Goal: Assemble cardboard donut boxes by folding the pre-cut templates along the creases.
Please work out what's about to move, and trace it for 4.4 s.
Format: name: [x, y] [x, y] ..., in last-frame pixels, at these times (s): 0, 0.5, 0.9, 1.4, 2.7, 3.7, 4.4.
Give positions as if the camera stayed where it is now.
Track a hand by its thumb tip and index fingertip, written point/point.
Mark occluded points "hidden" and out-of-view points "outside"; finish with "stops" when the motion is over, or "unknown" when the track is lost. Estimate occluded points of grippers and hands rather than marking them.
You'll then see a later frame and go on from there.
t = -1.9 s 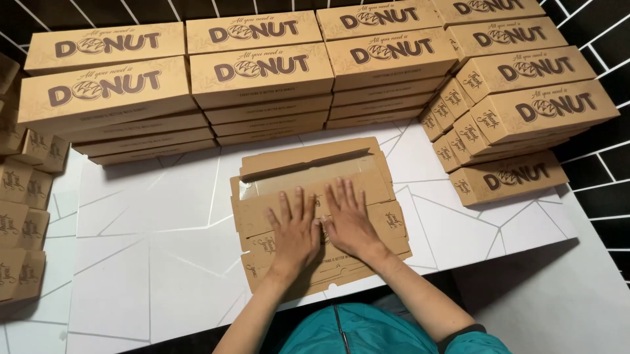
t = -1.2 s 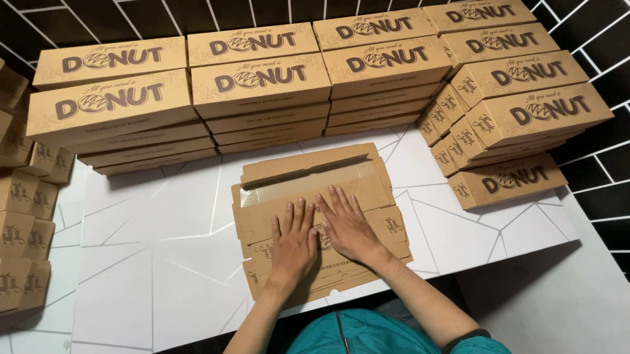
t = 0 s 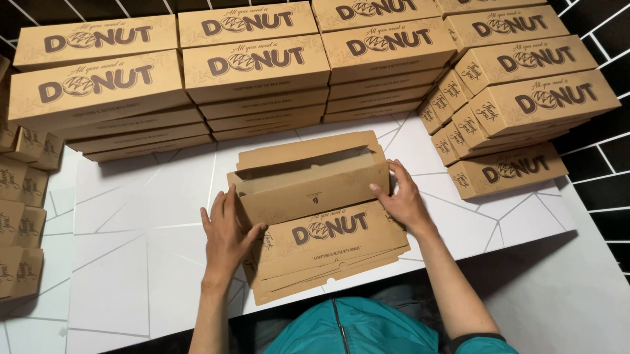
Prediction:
flat brown cardboard donut box template: [313, 202] [312, 211] stops
left hand: [264, 226]/[230, 185] [244, 252]/[238, 244] [254, 268]/[262, 266] [276, 251]/[266, 224] [342, 175]/[346, 151] stops
right hand: [371, 187]/[386, 167] [396, 209]/[391, 211] [383, 228]/[377, 222] [375, 256]/[368, 218] [351, 162]/[355, 142] [355, 159]/[350, 154] [357, 162]/[351, 154]

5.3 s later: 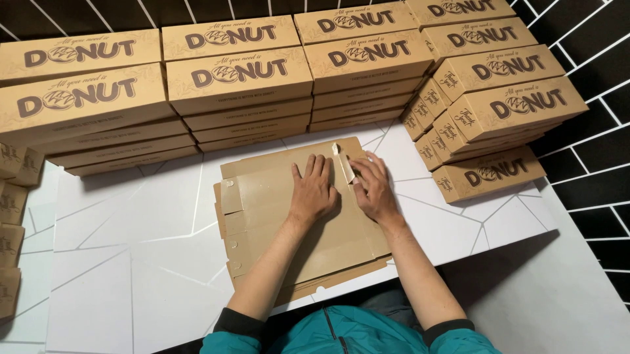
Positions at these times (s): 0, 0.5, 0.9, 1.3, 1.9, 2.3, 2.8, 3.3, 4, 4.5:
left hand: [330, 191]/[330, 161] [335, 192]/[335, 178] [335, 190]/[336, 169] [334, 188]/[337, 172] [336, 196]/[337, 188] [334, 193]/[336, 185] [334, 192]/[336, 182] [335, 195]/[344, 174] [332, 208]/[338, 172] [337, 211]/[338, 189]
right hand: [355, 180]/[349, 163] [343, 177]/[339, 163] [348, 174]/[342, 184] [349, 176]/[345, 191] [347, 170]/[341, 161] [352, 166]/[340, 163] [346, 173]/[337, 168] [372, 179]/[366, 176] [347, 201]/[340, 196] [351, 209]/[344, 208]

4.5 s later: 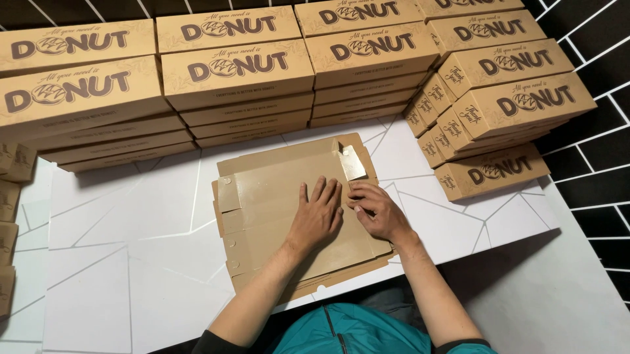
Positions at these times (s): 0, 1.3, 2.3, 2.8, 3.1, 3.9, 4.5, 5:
left hand: [339, 209]/[340, 187] [339, 215]/[344, 197] [342, 222]/[346, 208] [340, 214]/[351, 189] [343, 207]/[347, 182] [348, 229]/[346, 221] [344, 220]/[343, 211] [346, 222]/[344, 215]
right hand: [353, 207]/[347, 205] [353, 202]/[346, 199] [382, 193]/[370, 188] [381, 206]/[374, 194] [357, 219]/[347, 215] [359, 208]/[351, 205] [359, 215]/[355, 223] [358, 213]/[356, 222]

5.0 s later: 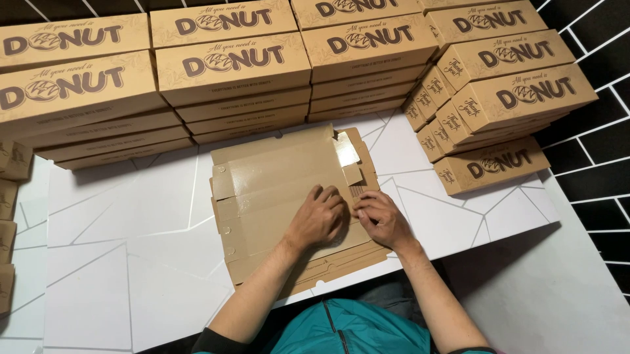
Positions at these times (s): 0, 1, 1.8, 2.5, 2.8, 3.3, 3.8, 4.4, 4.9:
left hand: [344, 219]/[342, 211] [348, 225]/[346, 217] [347, 224]/[357, 202] [346, 223]/[355, 202] [350, 235]/[355, 202] [349, 227]/[355, 201] [347, 223]/[355, 203] [354, 239]/[353, 203] [335, 219]/[351, 200]
right hand: [356, 210]/[355, 219] [355, 207]/[352, 215] [384, 224]/[373, 221] [358, 234]/[359, 234] [359, 227]/[358, 226] [358, 235]/[361, 237] [358, 237]/[360, 239] [359, 229]/[356, 226] [364, 230]/[362, 211]

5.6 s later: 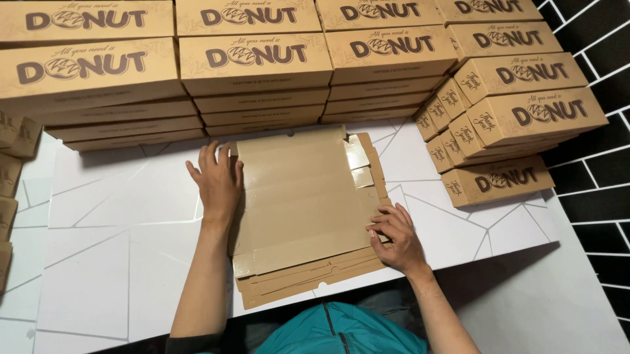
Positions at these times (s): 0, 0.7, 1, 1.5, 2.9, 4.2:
left hand: [240, 165]/[228, 148] [250, 169]/[246, 149] [248, 169]/[240, 143] [248, 168]/[245, 143] [246, 180]/[250, 169] [243, 178]/[242, 157]
right hand: [369, 232]/[368, 231] [257, 158]/[249, 139] [258, 160]/[250, 149] [259, 159]/[252, 140] [256, 145]/[258, 159] [257, 165]/[248, 159]

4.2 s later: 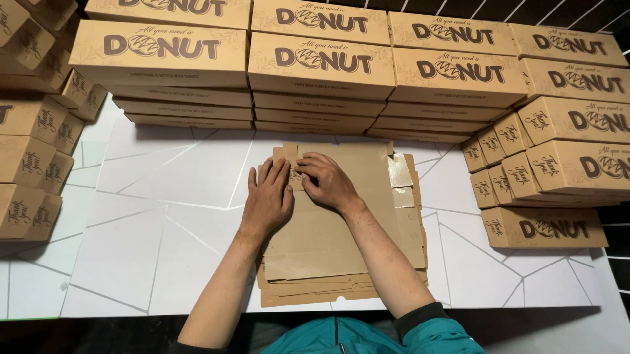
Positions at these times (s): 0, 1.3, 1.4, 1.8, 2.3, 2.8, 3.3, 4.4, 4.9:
left hand: [288, 188]/[290, 166] [287, 190]/[292, 171] [287, 189]/[290, 167] [291, 190]/[291, 187] [292, 192]/[295, 185] [286, 172]/[291, 148] [291, 190]/[294, 172] [284, 205]/[270, 193] [289, 211]/[278, 205]
right hand: [304, 177]/[296, 170] [303, 176]/[297, 173] [303, 179]/[298, 178] [300, 173]/[298, 169] [304, 173]/[298, 169] [302, 181]/[300, 176] [301, 180]/[297, 173] [302, 177]/[303, 173] [316, 175]/[307, 179]

